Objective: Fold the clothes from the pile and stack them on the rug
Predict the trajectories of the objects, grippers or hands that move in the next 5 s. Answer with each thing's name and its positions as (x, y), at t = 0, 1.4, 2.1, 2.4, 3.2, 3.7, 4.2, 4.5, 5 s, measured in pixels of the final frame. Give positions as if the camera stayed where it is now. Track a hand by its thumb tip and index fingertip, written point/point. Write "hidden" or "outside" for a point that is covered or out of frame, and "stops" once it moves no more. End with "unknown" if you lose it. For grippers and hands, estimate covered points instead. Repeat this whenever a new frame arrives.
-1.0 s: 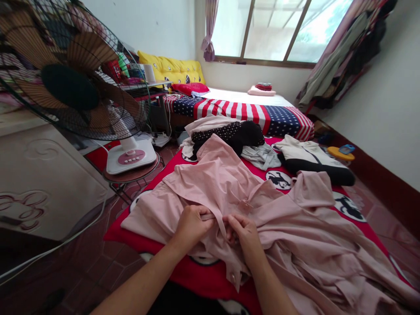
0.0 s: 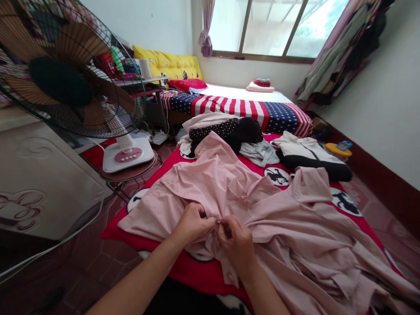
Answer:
pink long-sleeved dress coat: (257, 217) (250, 212) (255, 211) (255, 212) (257, 213) stops
left hand: (215, 218)/(211, 225) (229, 239)/(230, 234) (230, 230)/(228, 239) (235, 243)/(231, 242) (236, 237)/(229, 239) (233, 238)/(228, 242) (231, 244)/(229, 247) (229, 245)/(220, 251) (243, 243)/(224, 247)
right hand: (224, 224)/(220, 225) (268, 249)/(261, 247) (241, 235)/(239, 239) (239, 233)/(238, 239) (243, 234)/(240, 240) (243, 233)/(235, 239) (240, 239)/(240, 247) (239, 247)/(237, 247) (244, 248)/(240, 249)

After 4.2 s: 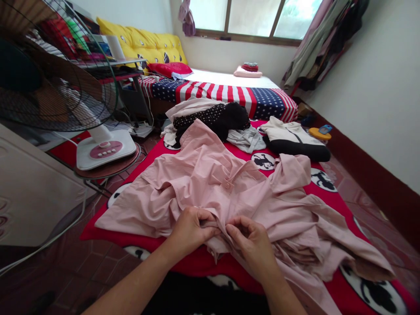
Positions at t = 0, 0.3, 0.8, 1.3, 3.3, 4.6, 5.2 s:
pink long-sleeved dress coat: (243, 199) (243, 200) (244, 200) (243, 200) (227, 182) (213, 212) (216, 212)
left hand: (218, 230)/(217, 233) (216, 231)/(207, 237) (229, 227)/(211, 234) (230, 226)/(225, 224) (174, 132)/(170, 124) (130, 163)/(134, 162) (217, 262)/(219, 244)
right hand: (227, 225)/(227, 231) (226, 232)/(224, 231) (230, 232)/(226, 233) (231, 230)/(233, 228) (327, 184)/(335, 177) (290, 254)/(281, 239) (266, 204)/(262, 207)

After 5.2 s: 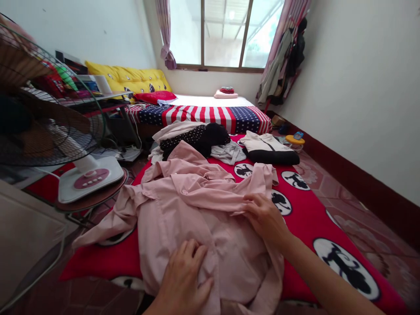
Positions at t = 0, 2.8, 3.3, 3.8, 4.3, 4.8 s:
pink long-sleeved dress coat: (203, 223) (211, 210) (211, 215) (217, 215) (217, 210) (214, 208)
left hand: (209, 274)/(210, 255) (164, 221)/(163, 205) (157, 228)/(156, 228) (131, 251)/(128, 254) (151, 181)/(159, 180) (179, 170)/(187, 163)

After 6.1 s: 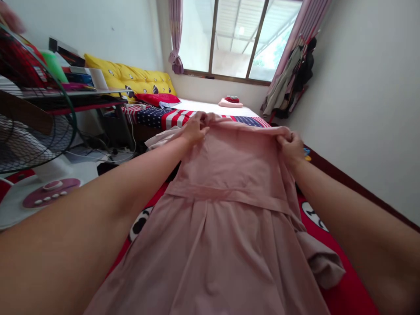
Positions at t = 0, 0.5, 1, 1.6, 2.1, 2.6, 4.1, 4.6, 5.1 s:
pink long-sleeved dress coat: (226, 214) (222, 239) (220, 264) (221, 270) (222, 274) (225, 272) (219, 221) (226, 226) (230, 228)
left hand: (207, 130)/(205, 116) (173, 257)/(188, 232) (96, 309)/(108, 278) (94, 304)/(105, 278) outside outside (132, 157)/(133, 159) (196, 159)/(197, 156) (205, 204)/(209, 192)

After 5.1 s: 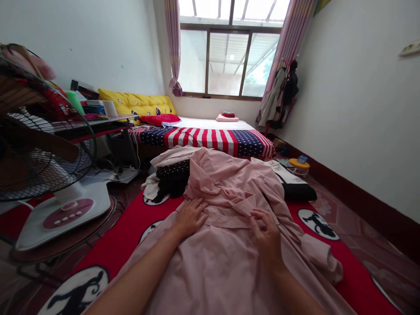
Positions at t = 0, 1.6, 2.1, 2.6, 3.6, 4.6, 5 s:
pink long-sleeved dress coat: (230, 236) (223, 226) (219, 242) (227, 243) (255, 247) (242, 219) (241, 218)
left hand: (206, 216)/(209, 203) (200, 211)/(205, 197) (135, 285)/(138, 266) outside (217, 240)/(224, 220) (224, 238)/(229, 217) (225, 237)/(231, 217)
right hand: (253, 217)/(250, 214) (217, 173)/(218, 175) (220, 187)/(218, 182) (199, 205)/(194, 202) (222, 209)/(216, 201) (240, 165)/(240, 168) (233, 165)/(232, 158)

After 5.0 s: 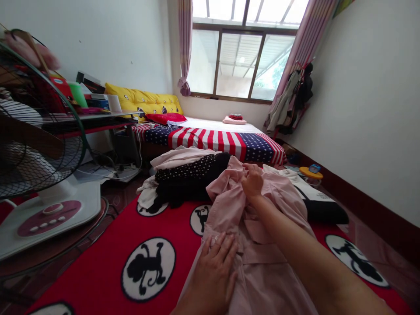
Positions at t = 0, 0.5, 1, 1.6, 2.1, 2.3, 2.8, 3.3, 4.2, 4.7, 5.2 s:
pink long-sleeved dress coat: (255, 245) (251, 247) (263, 260) (272, 266) (270, 263) (259, 265) (257, 265) (258, 266) (267, 271) (270, 277) outside
left hand: (235, 272)/(242, 244) (238, 274)/(243, 247) (234, 273)/(243, 246) (235, 274)/(242, 250) (256, 229)/(255, 213) (247, 218)/(251, 217) (239, 205)/(224, 190) (225, 196)/(229, 191) (252, 244)/(251, 223) (252, 255)/(251, 233) (232, 228)/(222, 213)
right hand: (244, 174)/(243, 165) (225, 160)/(223, 165) (268, 210)/(273, 213) (349, 191)/(356, 198) (340, 179)/(344, 185) (265, 179)/(259, 184) (249, 207)/(249, 199) (254, 204)/(248, 199) (330, 283)/(331, 257) outside outside

